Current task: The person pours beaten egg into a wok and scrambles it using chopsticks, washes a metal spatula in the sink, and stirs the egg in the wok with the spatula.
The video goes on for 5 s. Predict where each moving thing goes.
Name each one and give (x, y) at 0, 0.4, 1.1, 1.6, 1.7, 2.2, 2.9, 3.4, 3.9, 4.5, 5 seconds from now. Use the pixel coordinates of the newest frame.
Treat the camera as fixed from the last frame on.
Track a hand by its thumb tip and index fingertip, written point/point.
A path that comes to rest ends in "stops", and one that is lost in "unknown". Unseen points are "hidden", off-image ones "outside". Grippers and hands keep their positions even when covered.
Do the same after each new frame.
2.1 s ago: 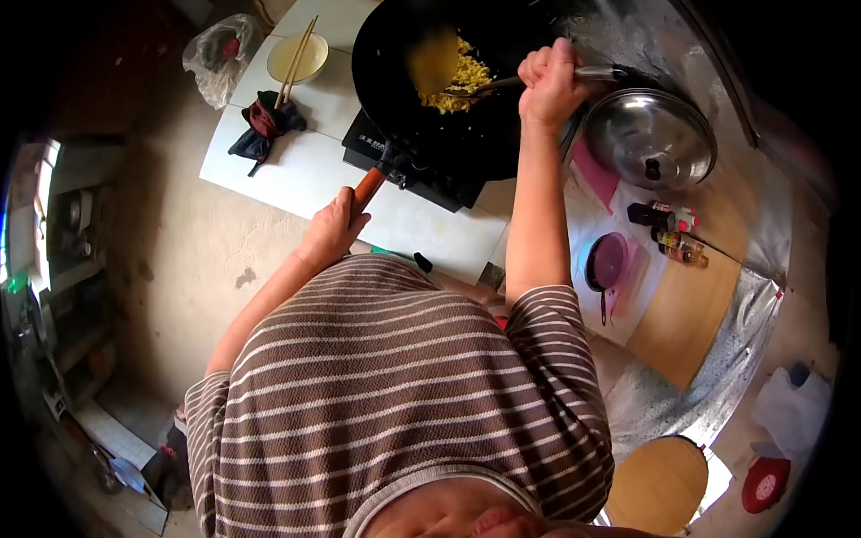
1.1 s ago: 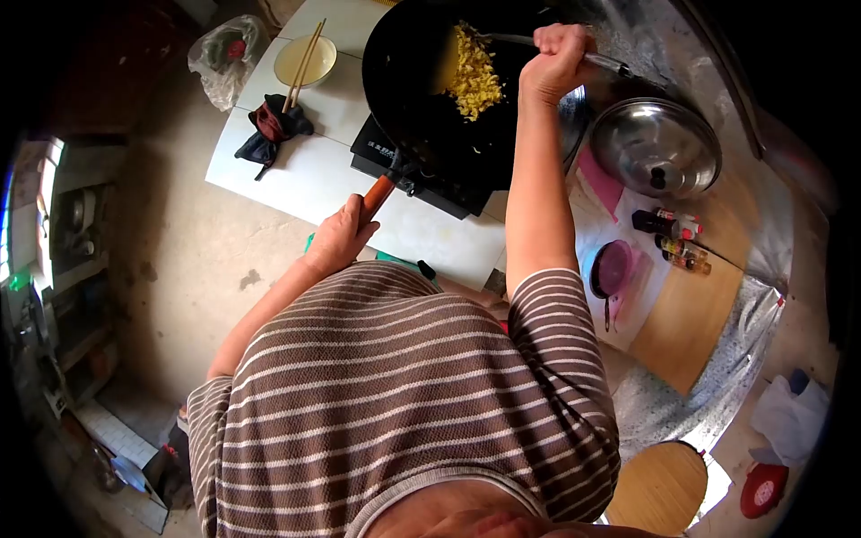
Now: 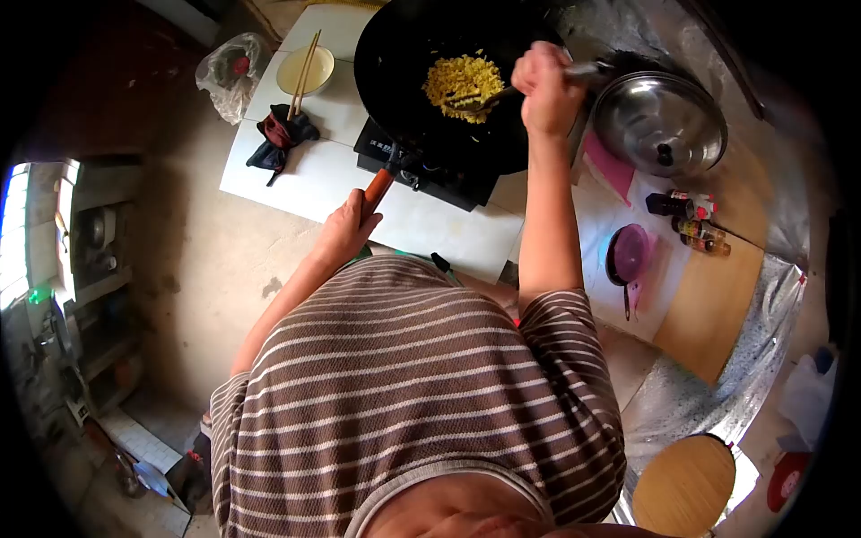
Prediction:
metal spatula: (519, 87) (551, 87) (533, 84) (506, 79) (507, 83) (508, 54) (488, 46) (514, 71) (542, 114) (527, 45) (516, 59)
scrambled egg: (463, 86) (486, 92) (480, 79) (439, 67) (431, 64) (416, 61) (418, 45) (429, 51) (442, 58) (453, 54) (452, 59)
left hand: (379, 217)/(362, 203) (379, 216)/(361, 201) (371, 212)/(360, 199) (365, 208)/(355, 197) stops
right hand: (541, 45)/(549, 78) (552, 45)/(560, 77) (553, 51)/(551, 84) (535, 43)/(532, 75) (542, 45)/(538, 77) (525, 25)/(536, 51) (534, 11)/(517, 43) (567, 38)/(547, 72) (590, 76)/(571, 113) (573, 28)/(553, 44) (537, 20)/(536, 54)

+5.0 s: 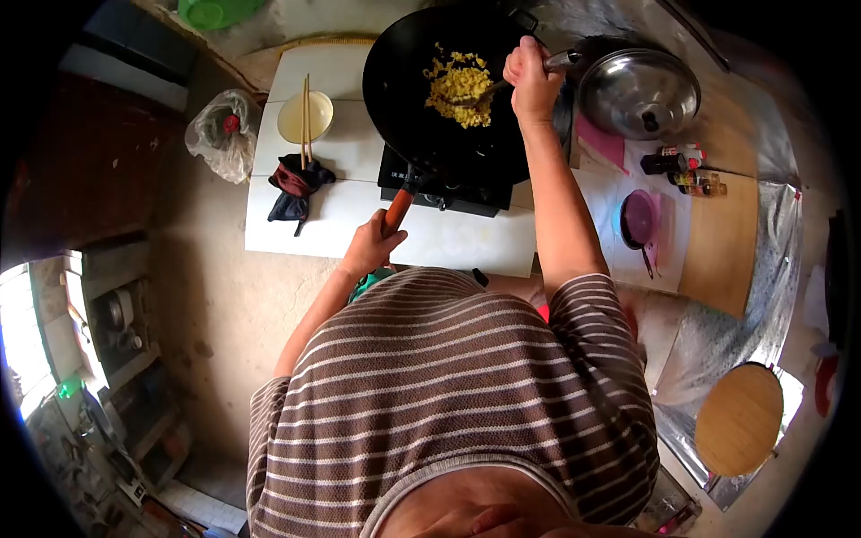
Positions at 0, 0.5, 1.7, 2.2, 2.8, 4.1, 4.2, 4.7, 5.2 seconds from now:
metal spatula: (514, 79) (515, 91) (515, 86) (525, 72) (501, 60) (506, 104) stops
scrambled egg: (460, 90) (460, 93) (454, 83) (443, 79) (437, 68) (449, 94) stops
right hand: (524, 41)/(529, 71) (530, 52)/(537, 84) (525, 48)/(530, 77) (533, 38)/(541, 66) (519, 24)/(522, 55) (524, 72)/(522, 100) (527, 78)/(524, 107) stops

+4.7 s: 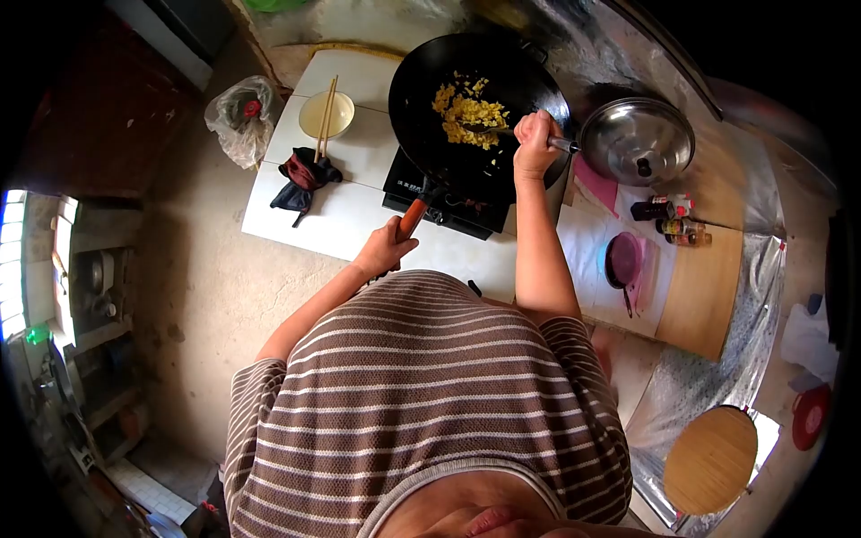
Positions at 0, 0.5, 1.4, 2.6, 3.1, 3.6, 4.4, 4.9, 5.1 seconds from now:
metal spatula: (519, 133) (519, 132) (525, 125) (518, 99) (519, 90) (529, 117) (555, 129) (539, 81) (522, 75)
right hand: (542, 109)/(536, 137) (541, 109)/(535, 135) (542, 90)/(541, 118) (548, 72)/(538, 90) (541, 66)/(538, 90) (538, 87)/(542, 112) (566, 94)/(568, 117) (543, 60)/(545, 78) (535, 54)/(532, 69)

